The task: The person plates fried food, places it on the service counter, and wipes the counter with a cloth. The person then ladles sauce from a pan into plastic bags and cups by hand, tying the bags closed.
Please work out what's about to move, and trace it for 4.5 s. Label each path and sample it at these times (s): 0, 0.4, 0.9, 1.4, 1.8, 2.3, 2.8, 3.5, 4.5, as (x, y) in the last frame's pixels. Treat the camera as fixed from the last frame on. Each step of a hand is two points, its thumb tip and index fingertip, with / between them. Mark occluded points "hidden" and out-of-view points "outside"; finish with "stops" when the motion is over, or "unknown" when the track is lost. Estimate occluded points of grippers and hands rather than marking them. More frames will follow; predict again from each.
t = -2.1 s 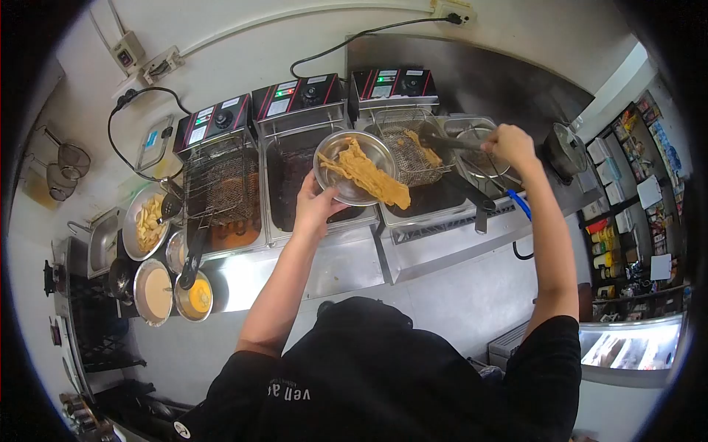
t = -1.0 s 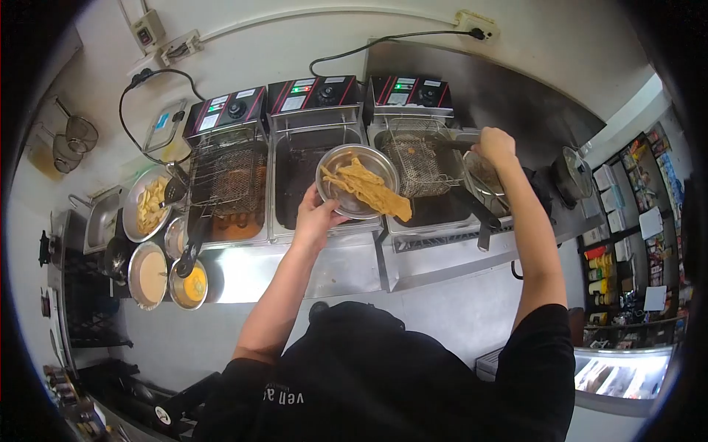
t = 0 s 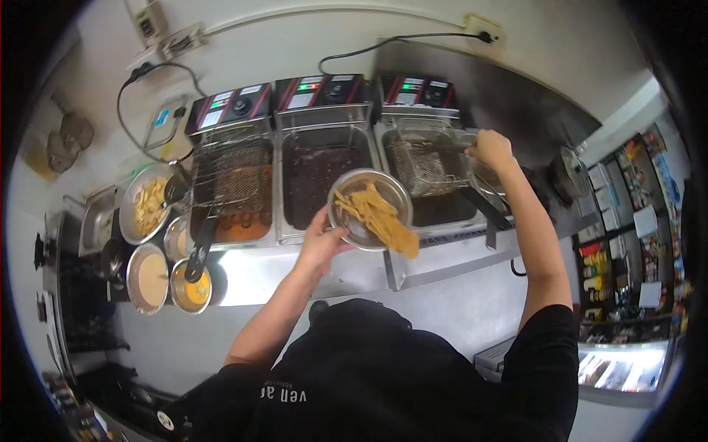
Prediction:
steel serving bowl: (370, 209) (354, 214) (365, 202) (336, 210) (314, 214) (407, 253) (528, 415) hidden hidden
large fried fillet: (385, 225) (367, 228) (379, 218) (351, 224) (329, 229) (416, 280) (520, 434) hidden hidden
small fried food piece: (374, 199) (359, 205) (368, 194) (340, 199) (317, 203) (419, 246) (533, 416) hidden hidden
metal tongs: (451, 146) (459, 141) (459, 153) (440, 165) (440, 165) (440, 165) hidden hidden hidden
left hand: (345, 230)/(335, 204) (333, 239)/(324, 211) (345, 225)/(335, 198) (315, 239)/(306, 212) (291, 243)/(283, 218) (372, 264)/(378, 234) (519, 407)/(528, 393) unknown
right hand: (469, 154)/(478, 146) (478, 146)/(485, 141) (471, 159)/(481, 163) (354, 90)/(356, 88) (336, 90)/(328, 84) (431, 329)/(448, 303) outside unknown

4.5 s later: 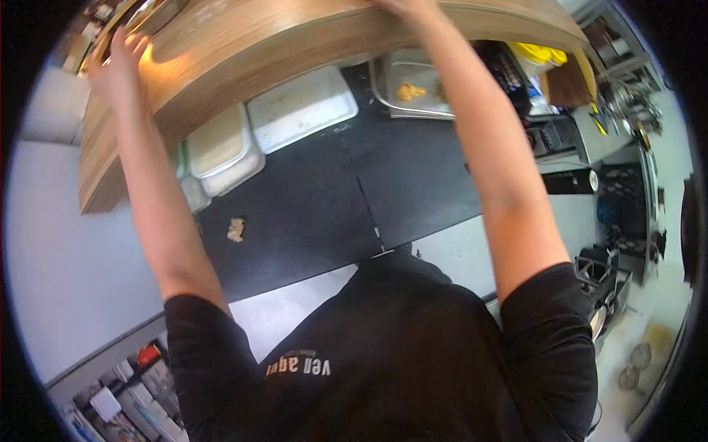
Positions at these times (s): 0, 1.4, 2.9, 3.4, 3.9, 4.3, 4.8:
silver service bell: hidden (99, 76) (87, 102) stops
yellow cloth with black trim: hidden outside outside (503, 133) (476, 166) stops
left hand: (129, 31)/(108, 42) (113, 76)/(98, 64) (115, 82)/(92, 79) (174, 14)/(138, 30) (154, 38)/(128, 56) (152, 43)/(139, 48) (154, 42)/(142, 53)
right hand: outside (186, 10)/(192, 5) (455, 1)/outside (510, 141)/(510, 136) (413, 179)/(416, 176) (401, 213)/(391, 198) (426, 231)/(425, 216)

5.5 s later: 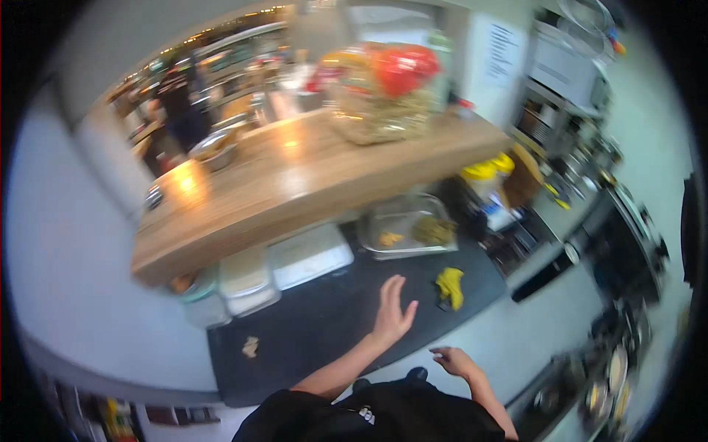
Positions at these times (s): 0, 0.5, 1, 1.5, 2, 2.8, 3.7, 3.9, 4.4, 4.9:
left hand: (415, 303)/(401, 279) (520, 291)/(519, 266) (592, 273)/(589, 274) (616, 235)/(617, 223) (620, 215)/(618, 211) (577, 328)/(580, 338) outside outside (172, 318)/(159, 316) (180, 284)/(179, 283)
right hand: (434, 359)/(432, 351) (531, 345)/(528, 338) (590, 309)/(583, 311) (617, 280)/(614, 280) (626, 263)/(622, 258) (575, 289)/(570, 290) (308, 400)/(304, 398) (282, 377)/(279, 377) (245, 363)/(248, 363) (263, 361)/(267, 363)

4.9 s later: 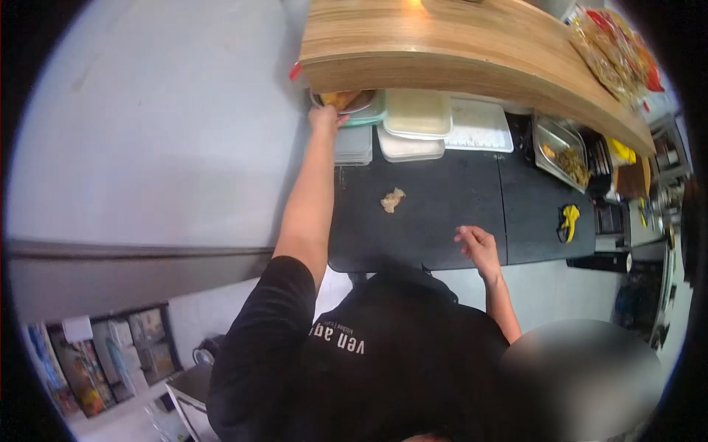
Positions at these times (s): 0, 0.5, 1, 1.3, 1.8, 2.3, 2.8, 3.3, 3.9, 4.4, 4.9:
piece of ginger: (392, 200) (426, 193) (447, 193) stops
small steel bowl: (343, 99) (379, 154) (386, 206) stops
red-topped zip bag of food: (337, 96) (364, 135) (386, 191) (385, 190) (387, 194) (386, 195) (387, 193) (387, 193) stops
left hand: (335, 102)/(326, 101) (357, 169)/(354, 159) (362, 203)/(363, 198) (372, 179)/(363, 180) (385, 176)/(387, 178) (384, 178)/(384, 179) (393, 181)/(398, 184) (391, 182)/(396, 187) (386, 184)/(386, 188) (394, 190)/(391, 197) (388, 199)/(386, 214)
right hand: (462, 231)/(456, 233) (413, 210)/(408, 200) (405, 169)/(401, 153) (399, 171)/(397, 164) (396, 182)/(397, 177) (392, 178)/(396, 176) (396, 181)/(394, 169) (396, 185)/(399, 183) (395, 189)/(399, 187) (405, 183)/(406, 181) (396, 201)/(397, 199)

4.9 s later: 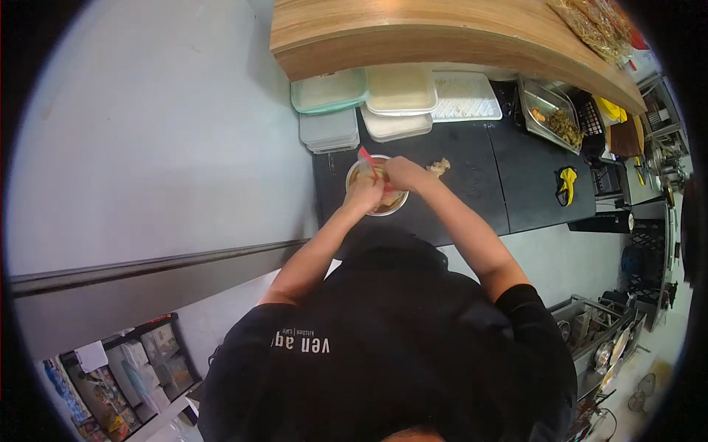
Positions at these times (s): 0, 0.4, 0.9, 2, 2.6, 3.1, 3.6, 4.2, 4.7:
small steel bowl: (377, 186) (380, 189) (429, 202) (621, 278) (651, 274) (666, 243) (670, 211) (666, 169) (654, 151)
red-topped zip bag of food: (377, 179) (385, 186) (426, 211) (612, 277) (645, 275) (663, 244) (669, 213) (668, 170) (659, 153)
left hand: (380, 180)/(380, 195) (368, 200)/(358, 189) (407, 209)/(409, 195) (618, 268)/(620, 262) (648, 266)/(649, 263) (664, 239)/(664, 234) (668, 209)/(666, 204) (664, 173)/(662, 166) (652, 154)/(648, 150)
right hand: (389, 180)/(390, 178) (378, 189)/(384, 186) (439, 196)/(425, 191) (612, 279)/(615, 272) (646, 274)/(646, 273) (664, 247)/(664, 244) (670, 213)/(669, 210) (671, 174)/(670, 171) (662, 155)/(661, 154)

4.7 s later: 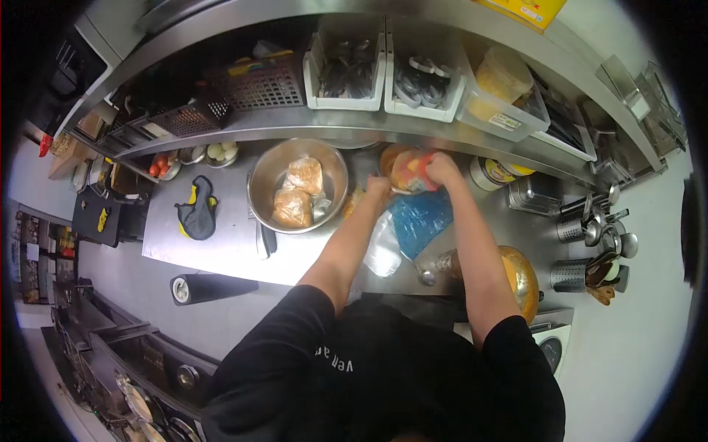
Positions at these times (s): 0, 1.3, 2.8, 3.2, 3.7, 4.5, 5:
small clear plastic bag: (383, 245) (383, 245) (387, 253) (379, 242) (371, 241) (371, 242) (342, 217)
left hand: (389, 176)/(378, 171) (312, 228)/(314, 239) (404, 234)/(396, 225) (368, 230)/(368, 228) (370, 225)/(375, 226) (369, 239)/(366, 237) (341, 194)/(339, 196)
right hand: (418, 171)/(425, 169) outside (407, 344)/(412, 335) (414, 314)/(413, 307) (384, 251)/(387, 242) (377, 264)/(383, 245) (384, 265)/(388, 252)

